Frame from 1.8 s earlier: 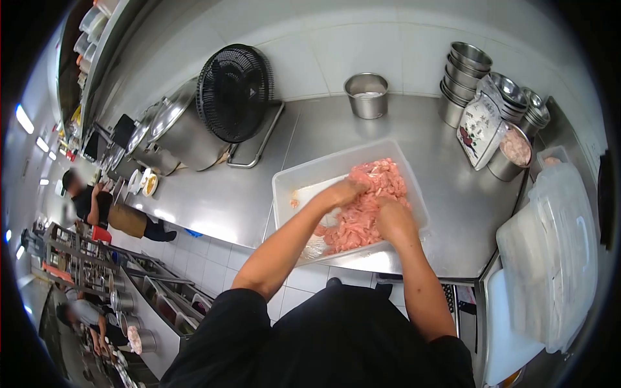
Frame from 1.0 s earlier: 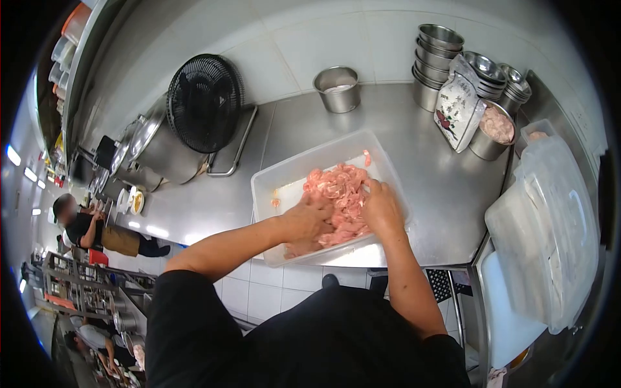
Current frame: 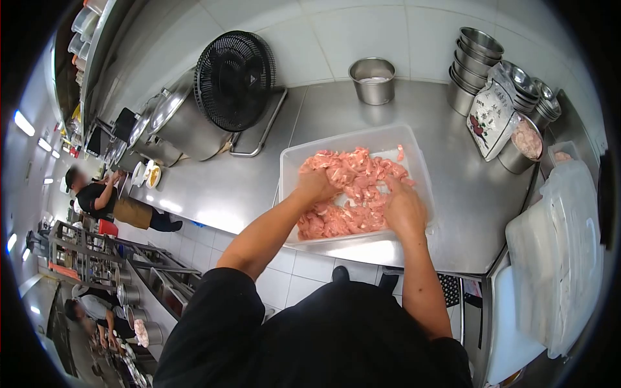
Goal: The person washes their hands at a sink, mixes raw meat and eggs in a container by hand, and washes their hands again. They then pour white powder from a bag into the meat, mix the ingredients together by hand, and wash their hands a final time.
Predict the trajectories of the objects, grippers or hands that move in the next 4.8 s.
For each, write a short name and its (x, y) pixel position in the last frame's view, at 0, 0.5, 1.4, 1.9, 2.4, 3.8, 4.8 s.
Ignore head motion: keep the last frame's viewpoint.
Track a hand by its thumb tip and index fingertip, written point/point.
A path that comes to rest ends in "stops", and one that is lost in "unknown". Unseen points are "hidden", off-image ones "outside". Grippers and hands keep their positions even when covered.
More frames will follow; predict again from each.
clear plastic mixing tub: (354, 187) (356, 188) (363, 190) (362, 190) (364, 187) (359, 197) (355, 204)
raw sliced meat: (351, 192) (352, 193) (340, 191) (345, 192) (358, 181) (353, 198) (359, 189)
left hand: (343, 190)/(327, 169) (347, 170)/(330, 162) (336, 213)/(345, 192) (312, 233)/(326, 206) (398, 220)/(404, 205) (360, 183)/(364, 165) (365, 222)/(357, 212)
right hand: (393, 196)/(393, 180) (392, 196)/(392, 178) (410, 193)/(414, 164) (407, 193)/(405, 171) (414, 185)/(419, 162) (395, 190)/(396, 176) (402, 199)/(395, 186)

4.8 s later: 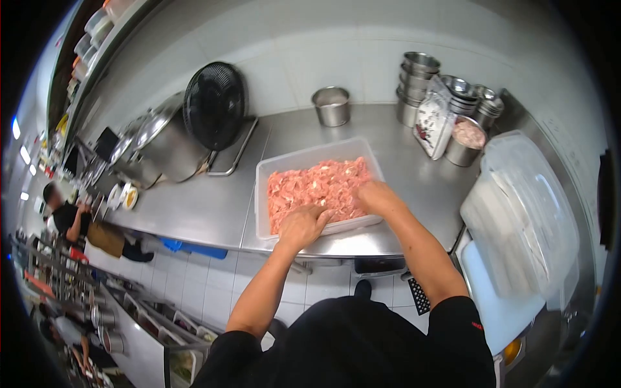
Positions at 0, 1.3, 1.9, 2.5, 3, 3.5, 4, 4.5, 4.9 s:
steel bowl with white residue: hidden (526, 320) (526, 320) (526, 320) (526, 320) (526, 320) (511, 334) (504, 337) (517, 336)
left hand: (329, 209)/(322, 206) (355, 245)/(342, 227) (536, 360)/(538, 349) (550, 326)/(549, 329) (541, 342)/(538, 338) (513, 324)/(510, 314) (507, 329)/(502, 315) (492, 333)/(491, 328) (509, 327)/(508, 317)

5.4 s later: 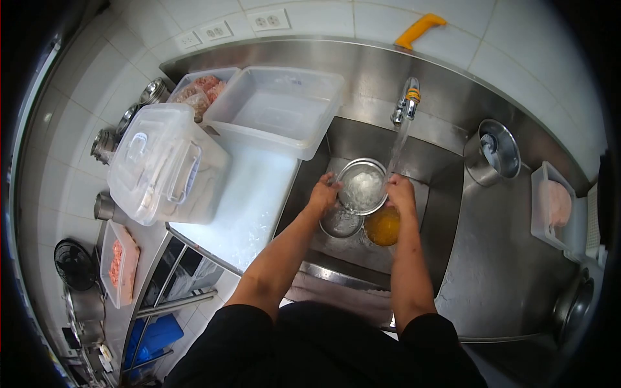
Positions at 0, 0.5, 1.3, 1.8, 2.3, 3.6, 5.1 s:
plastic bag of white powder: hidden hidden hidden (118, 171) (118, 171) (116, 173) (89, 217)
steel bowl with white residue: (362, 186) (375, 179) (369, 187) (365, 192) (365, 192) hidden hidden
chrome faucet handle: (397, 115) (397, 115) (397, 115) (406, 120) (362, 155) hidden hidden
left hand: (341, 185)/(332, 175) (341, 202)/(339, 193) (383, 175)/(389, 177) (306, 224)/(306, 205) (241, 353)/(242, 356) (111, 291)/(106, 287) (66, 218)/(71, 215)
right hand: (383, 184)/(388, 187) (390, 183)/(393, 188) (386, 183)/(384, 180) (422, 138)/(418, 121) (370, 222)/(379, 206) (121, 168)/(125, 160) (118, 226)/(130, 204)

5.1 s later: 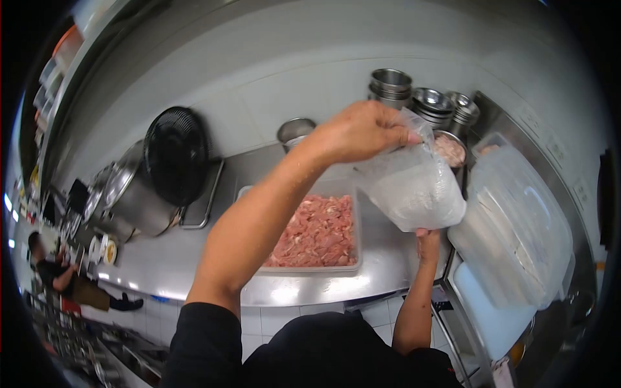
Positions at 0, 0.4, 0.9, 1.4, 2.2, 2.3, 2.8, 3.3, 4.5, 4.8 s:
raw sliced meat: (310, 233) (310, 233) (310, 233) (310, 233) (310, 233) (310, 233) (310, 233) (310, 233) (291, 235) (292, 227)
plastic bag of white powder: (412, 182) (326, 188) (283, 190) (320, 195) (373, 197) (376, 196) (384, 185) (391, 198) (423, 172) (423, 172)
left hand: (412, 141)/(404, 142) (274, 158)/(265, 162) (236, 177)/(240, 180) (266, 178)/(267, 185) (329, 170)/(324, 178) (335, 167)/(329, 176) (404, 149)/(392, 143) (424, 166)/(418, 160) (237, 222)/(233, 214) (240, 222)/(235, 213)
right hand: (418, 232)/(423, 209) (354, 215)/(367, 189) (304, 199)/(324, 174) (342, 200)/(359, 175) (396, 201)/(413, 178) (400, 201)/(416, 180) (391, 209)/(388, 212) (400, 179)/(412, 176) (259, 222)/(257, 205) (259, 256)/(251, 241)

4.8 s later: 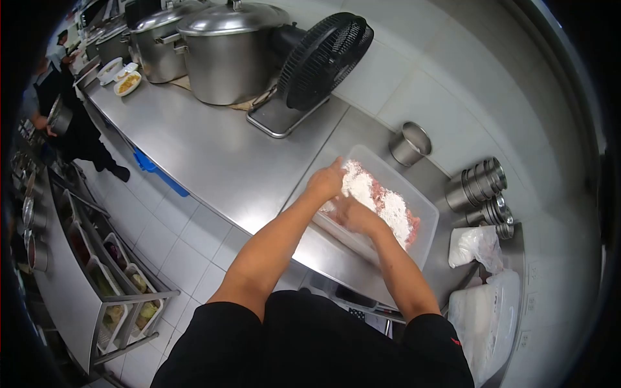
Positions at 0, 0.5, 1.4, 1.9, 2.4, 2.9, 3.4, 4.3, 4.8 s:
raw sliced meat: (374, 211) (370, 216) (364, 220) (363, 223) (375, 217) (374, 219) (365, 215) (356, 215) (354, 214)
right hand: (335, 215)/(332, 194) (358, 221)/(362, 182) (366, 199)/(363, 183) (354, 203)/(358, 199) (341, 211)/(337, 202) (382, 243)/(376, 215) (388, 253)/(377, 228) (377, 220)/(375, 200) (378, 233)/(380, 213)

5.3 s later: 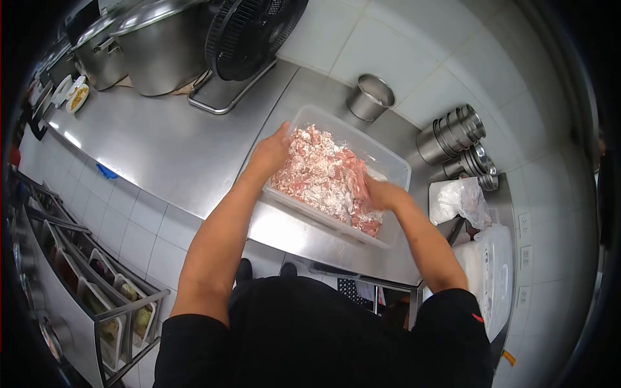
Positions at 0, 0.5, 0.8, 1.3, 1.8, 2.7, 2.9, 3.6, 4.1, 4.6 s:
clear plastic mixing tub: (334, 177) (335, 176) (333, 173) (335, 174) (335, 176) (335, 178) (334, 178) (336, 178) (339, 182) (346, 185)
raw sliced meat: (326, 179) (321, 176) (326, 173) (330, 171) (333, 172) (322, 185) (328, 182) (342, 182) (353, 191) (356, 193)
right hand: (365, 210)/(361, 174) (333, 186)/(330, 155) (337, 195)/(332, 167) (300, 192)/(299, 170) (308, 192)/(298, 170) (310, 164)/(312, 143) (295, 164)/(301, 150) (280, 191)/(286, 187) (333, 194)/(330, 167) (365, 234)/(368, 201)

